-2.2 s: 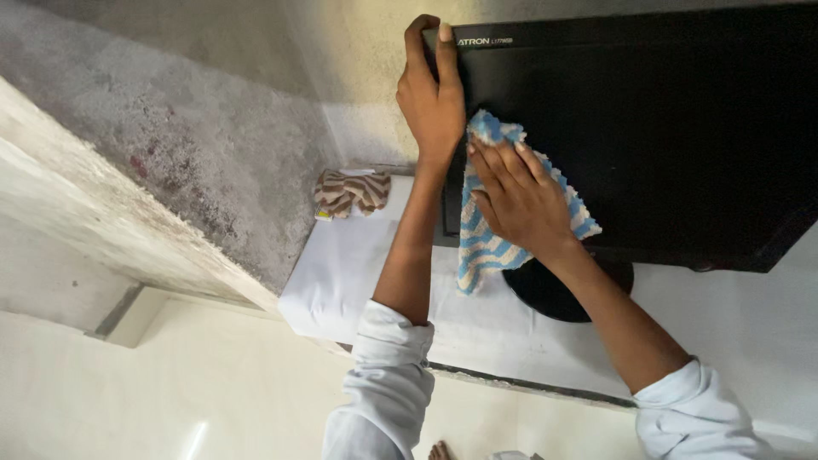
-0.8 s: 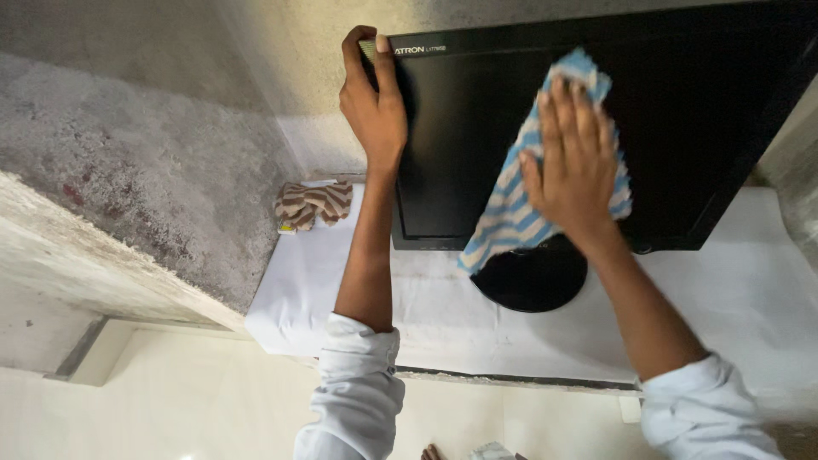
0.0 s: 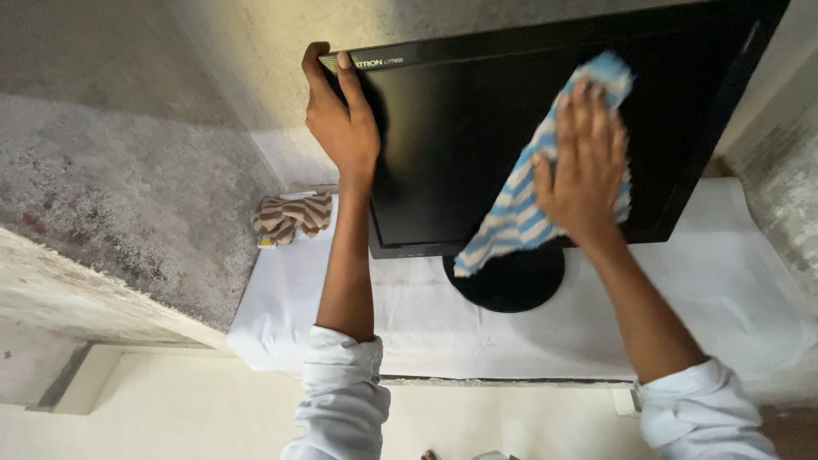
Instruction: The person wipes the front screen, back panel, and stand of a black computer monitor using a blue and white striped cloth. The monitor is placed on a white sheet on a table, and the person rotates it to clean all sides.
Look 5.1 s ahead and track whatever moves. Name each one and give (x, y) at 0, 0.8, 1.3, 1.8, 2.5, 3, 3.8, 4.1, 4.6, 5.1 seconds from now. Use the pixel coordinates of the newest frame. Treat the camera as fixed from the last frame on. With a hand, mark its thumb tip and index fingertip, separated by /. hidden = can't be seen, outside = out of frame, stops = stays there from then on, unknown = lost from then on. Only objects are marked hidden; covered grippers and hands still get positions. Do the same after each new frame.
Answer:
blue and white striped cloth: (556, 172) (616, 159) (591, 161) (591, 152) (524, 201) (490, 191) (428, 193) (419, 160) (402, 174) (396, 179)
black computer monitor: (543, 141) (537, 142) (536, 143) (534, 141) (544, 136) (531, 142) (513, 146) (511, 144) (480, 141) (496, 141)
left hand: (341, 58)/(322, 44) (340, 58)/(322, 45) (337, 59)/(319, 44) (333, 57)/(315, 43) (357, 74)/(318, 48) (353, 73)/(309, 43) (320, 83)/(318, 51) (329, 77)/(353, 55) (320, 81)/(317, 36) (329, 82)/(336, 43)
right hand: (534, 153)/(565, 101) (618, 144)/(666, 93) (589, 136)/(632, 85) (595, 122)/(636, 65) (511, 175)/(541, 125) (472, 168)/(486, 118) (406, 173)/(420, 120) (401, 142)/(418, 88) (382, 162)/(394, 105) (371, 167)/(371, 113)

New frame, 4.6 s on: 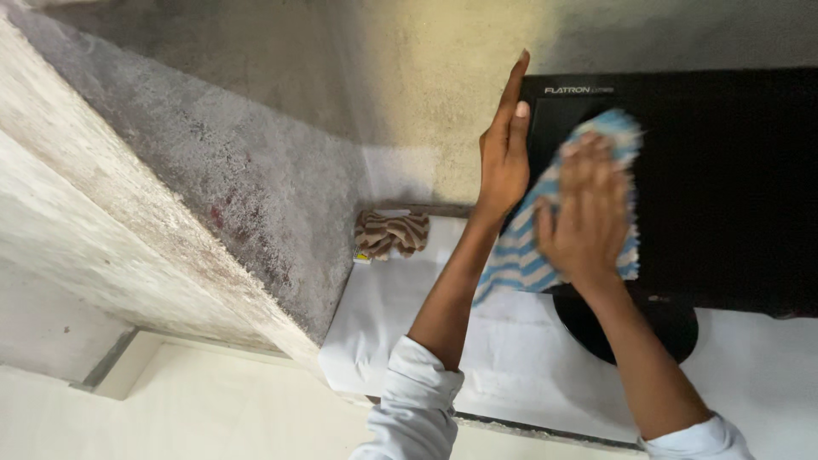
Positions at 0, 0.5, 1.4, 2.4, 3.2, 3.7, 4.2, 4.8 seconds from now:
blue and white striped cloth: (565, 211) (550, 214) (560, 223) (572, 223) (559, 230) (558, 230) (576, 257) (585, 268)
black computer monitor: (671, 192) (684, 194) (707, 198) (708, 202) (686, 196) (683, 191) (679, 207) (679, 207)
left hand: (519, 107)/(520, 62) (520, 109)/(533, 71) (538, 111)/(538, 70) (539, 114)/(535, 74) (542, 118)/(536, 73) (553, 129)/(528, 74) (524, 284)/(483, 252) (547, 293)/(531, 267)
right hand: (540, 194)/(575, 141) (521, 197)/(539, 143) (534, 200)/(549, 149) (556, 202)/(582, 155) (533, 218)/(545, 173) (535, 217)/(549, 168) (564, 250)/(581, 218) (584, 282)/(586, 236)

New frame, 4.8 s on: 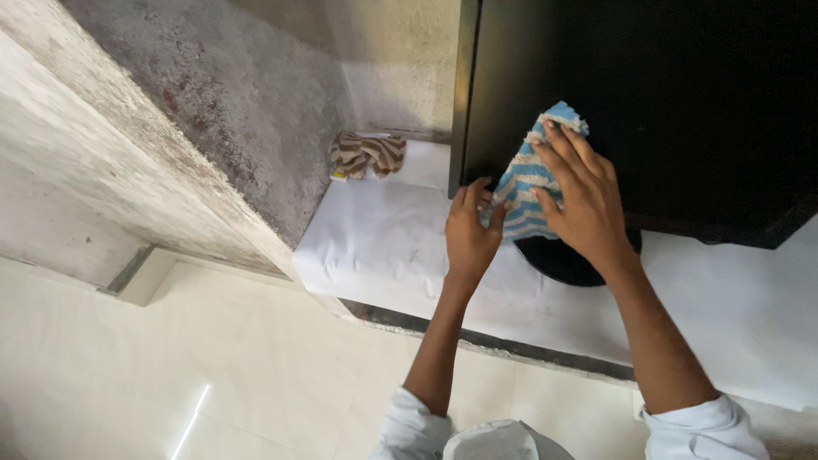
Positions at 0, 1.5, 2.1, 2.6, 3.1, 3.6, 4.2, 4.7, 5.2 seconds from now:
blue and white striped cloth: (537, 179) (574, 236) (554, 282) (555, 263) (548, 260) (537, 243) (527, 176) (570, 185) (562, 187)
black computer monitor: (639, 109) (639, 109) (639, 109) (639, 109) (639, 109) (639, 109) (639, 109) (641, 136) (643, 139)
left hand: (502, 207)/(489, 181) (543, 259)/(535, 250) (557, 248)/(553, 238) (527, 269)/(523, 258) (525, 277)/(517, 267) (507, 247)/(507, 239) (496, 160)/(495, 144) (480, 145)/(482, 122) (471, 147)/(482, 134)
right hand: (536, 193)/(536, 144) (619, 224)/(603, 210) (568, 277)/(569, 255) (570, 261)/(574, 248) (574, 277)/(569, 251) (575, 254)/(581, 235) (509, 207)/(512, 182) (536, 214)/(559, 182) (532, 206)/(539, 188)

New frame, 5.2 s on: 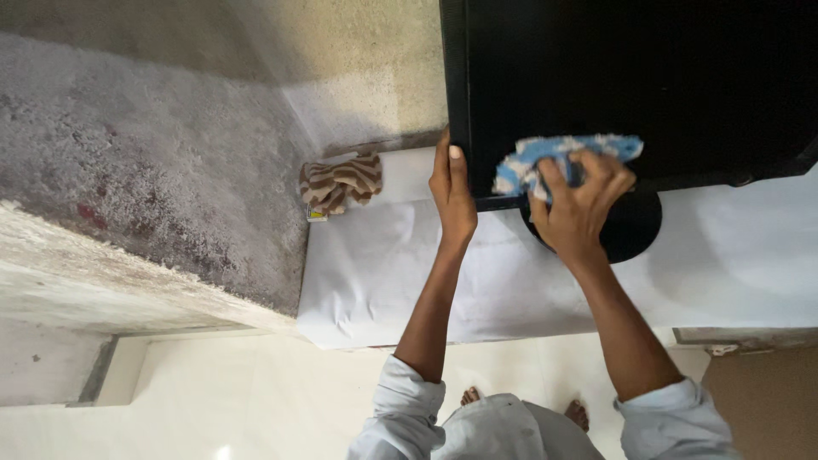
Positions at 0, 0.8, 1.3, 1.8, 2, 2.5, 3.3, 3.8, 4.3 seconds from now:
blue and white striped cloth: (560, 162) (536, 162) (550, 162) (561, 160) (603, 161) (610, 158) (639, 159) (774, 156) (767, 198)
black computer monitor: (639, 89) (643, 87) (643, 90) (644, 90) (645, 92) (657, 86) (652, 78) (639, 70) (651, 67)
left hand: (454, 146)/(459, 125) (463, 146)/(459, 124) (490, 153)/(447, 131) (490, 161)/(444, 138) (490, 165)/(449, 145) (520, 156)/(475, 134) (547, 156)/(527, 119) (531, 145)/(514, 107) (534, 130)/(515, 93)
right hand: (530, 189)/(536, 169) (506, 191)/(516, 168) (519, 188)/(533, 168) (531, 189)/(542, 170) (557, 190)/(573, 176) (566, 187)/(585, 167) (614, 173)/(633, 158) (779, 156)/outside (773, 198)/outside

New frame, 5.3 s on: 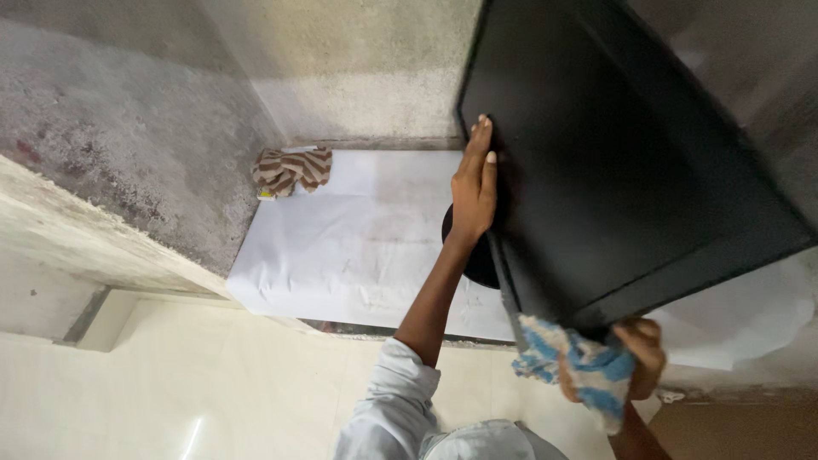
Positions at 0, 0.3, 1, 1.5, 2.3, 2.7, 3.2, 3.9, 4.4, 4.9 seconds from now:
blue and white striped cloth: (582, 364) (489, 354) (349, 238) (414, 225) (695, 77) (571, 104) (662, 52) (657, 24) (637, 28) (662, 16)
black computer monitor: (601, 172) (566, 159) (509, 112) (511, 98) (516, 95) (513, 72) (531, 67) (524, 59) (528, 54) (531, 54)
left hand: (490, 152)/(486, 120) (512, 145)/(519, 117) (337, 181)/(365, 172) (354, 143)/(361, 131) (350, 101)/(313, 88) (502, 65)/(506, 10) outside outside outside outside
right hand: (570, 349)/(614, 335) (485, 349)/(511, 318) (365, 232)/(366, 209) (412, 230)/(427, 194) (686, 103)/(715, 66) (566, 116)/(604, 64) (682, 63)/(692, 40) outside outside (692, 11)/outside

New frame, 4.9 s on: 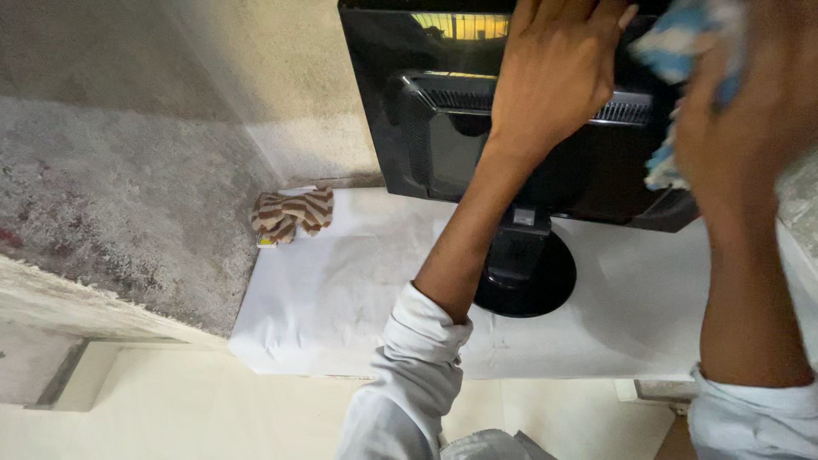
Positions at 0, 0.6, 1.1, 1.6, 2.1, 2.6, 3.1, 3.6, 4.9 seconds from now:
blue and white striped cloth: (690, 70) (680, 82) (674, 89) (673, 98) (680, 115) (652, 145) (635, 149) (651, 147) (677, 134)
black computer monitor: (556, 105) (552, 108) (550, 107) (548, 106) (552, 104) (559, 109) (562, 108) (581, 106) (567, 106)
left hand: (614, 25)/outside (586, 21)/outside (596, 27)/outside (594, 25)/outside (597, 19)/outside (596, 20)/outside (595, 18)/outside (603, 15)/outside (592, 34)/outside
right hand: (723, 68)/(749, 20) (642, 118)/(654, 60) (643, 119)/(655, 70) (642, 128)/(651, 74) (651, 145)/(659, 104) (612, 168)/(607, 143) (591, 170)/(586, 146) (601, 170)/(595, 146) (654, 158)/(667, 125)

